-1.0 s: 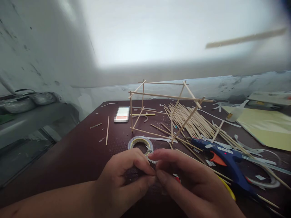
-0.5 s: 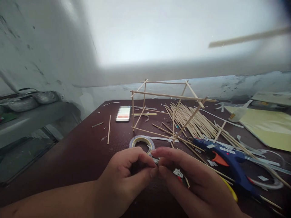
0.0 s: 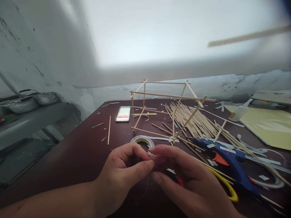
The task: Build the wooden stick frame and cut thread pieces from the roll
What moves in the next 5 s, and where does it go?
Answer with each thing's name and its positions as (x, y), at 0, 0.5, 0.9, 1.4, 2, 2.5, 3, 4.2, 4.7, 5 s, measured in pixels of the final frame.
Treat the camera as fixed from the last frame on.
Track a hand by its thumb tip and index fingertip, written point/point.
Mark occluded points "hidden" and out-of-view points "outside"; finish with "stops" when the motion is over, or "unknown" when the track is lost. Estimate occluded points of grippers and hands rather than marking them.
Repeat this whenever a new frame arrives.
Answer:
thin purple thread: (148, 180) (148, 180) (148, 182) (147, 149) hidden hidden (125, 131) (102, 146) (104, 145) (101, 148)
left hand: (154, 161)/(148, 164) (155, 165)/(149, 169) (159, 169)/(155, 172) (147, 145)/(145, 151) (132, 129)/(132, 131) (134, 131)/(136, 135) (121, 121)/(122, 124) (74, 139)/(76, 139) (69, 139)/(71, 139) (65, 143)/(68, 143)
right hand: (156, 171)/(151, 152) (163, 165)/(161, 153) (165, 165)/(164, 157) (158, 163)/(154, 136) (108, 156)/(108, 156) (121, 154)/(117, 158) (130, 142)/(127, 136) (131, 145)/(126, 149) (133, 146)/(131, 144) (132, 146)/(131, 144)

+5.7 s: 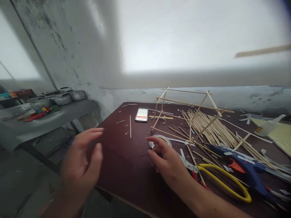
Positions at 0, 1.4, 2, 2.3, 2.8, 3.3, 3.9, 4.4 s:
thin purple thread: (130, 159) (157, 145) (156, 145) (157, 145) (158, 142) stops
right hand: (149, 149)/(147, 140) (159, 141)/(157, 135) (158, 139)/(157, 134) (158, 139)/(157, 135) (161, 141)/(159, 135) (160, 141)/(159, 136) (157, 140)/(158, 136) (160, 136)/(158, 134)

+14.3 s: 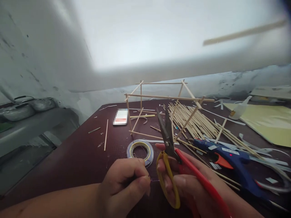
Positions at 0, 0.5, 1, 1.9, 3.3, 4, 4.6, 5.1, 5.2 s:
snips with red and yellow handles: (177, 165) (194, 172) (197, 175) stops
thin purple thread: (151, 179) (130, 170) (132, 165) (141, 171) (142, 170) (139, 164) (143, 162) stops
sewing needle: hidden (129, 165) hidden hidden hidden (136, 151) (140, 155) (134, 147) (133, 145)
left hand: (146, 177)/(144, 196) (122, 170)/(125, 188) (127, 157)/(128, 176) (140, 173)/(135, 186) (139, 173)/(141, 185) (133, 152)/(133, 168) (139, 160)/(140, 175) (138, 154)/(144, 160) (140, 155)/(146, 161)
right hand: (169, 175)/(161, 161) (198, 179)/(189, 157) (168, 162)/(156, 149) (151, 170)/(140, 160) (152, 170)/(144, 153) (154, 159)/(150, 141) (146, 158)/(148, 147) (150, 158)/(150, 150) (150, 158)/(150, 150)

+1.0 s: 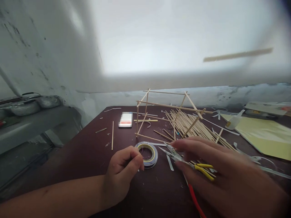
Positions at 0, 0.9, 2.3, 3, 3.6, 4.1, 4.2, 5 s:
thin purple thread: (143, 162) (152, 167) (153, 166) (149, 162) (154, 160) (153, 161) (153, 161) (136, 161)
sewing needle: hidden hidden hidden (146, 151) (150, 154) (146, 147) (145, 145) (137, 132)
left hand: (139, 155)/(139, 171) (151, 168)/(146, 180) (151, 168)/(151, 179) (144, 151)/(144, 165) (149, 158)/(150, 171) (149, 153)/(153, 158) (151, 154)/(154, 159) (135, 134)/(139, 146)
right hand: (175, 160)/(167, 148) (161, 166)/(154, 156) (161, 166)/(156, 151) (163, 158)/(160, 142) (157, 156)/(159, 148) (159, 157)/(160, 150) (159, 157)/(159, 150) (149, 195)/(139, 160)

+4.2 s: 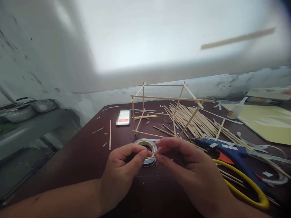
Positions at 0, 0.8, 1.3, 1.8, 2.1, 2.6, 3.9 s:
thin purple thread: (151, 159) (130, 161) (106, 159) (132, 161) (139, 171) (84, 152) (118, 128)
sewing needle: (141, 142) (131, 129) (85, 105) (132, 139) (138, 151) (98, 96) (100, 109)
left hand: (148, 151)/(153, 157) (128, 131)/(133, 144) (87, 116)/(95, 134) (130, 142)/(133, 163) (132, 149)/(134, 174) (92, 107)/(96, 122) (99, 111)/(100, 114)
right hand: (157, 154)/(157, 146) (148, 196)/(136, 158) (150, 183)/(140, 157) (155, 169)/(145, 154) (147, 189)/(139, 149) (169, 158)/(154, 141) (135, 138)/(128, 134)

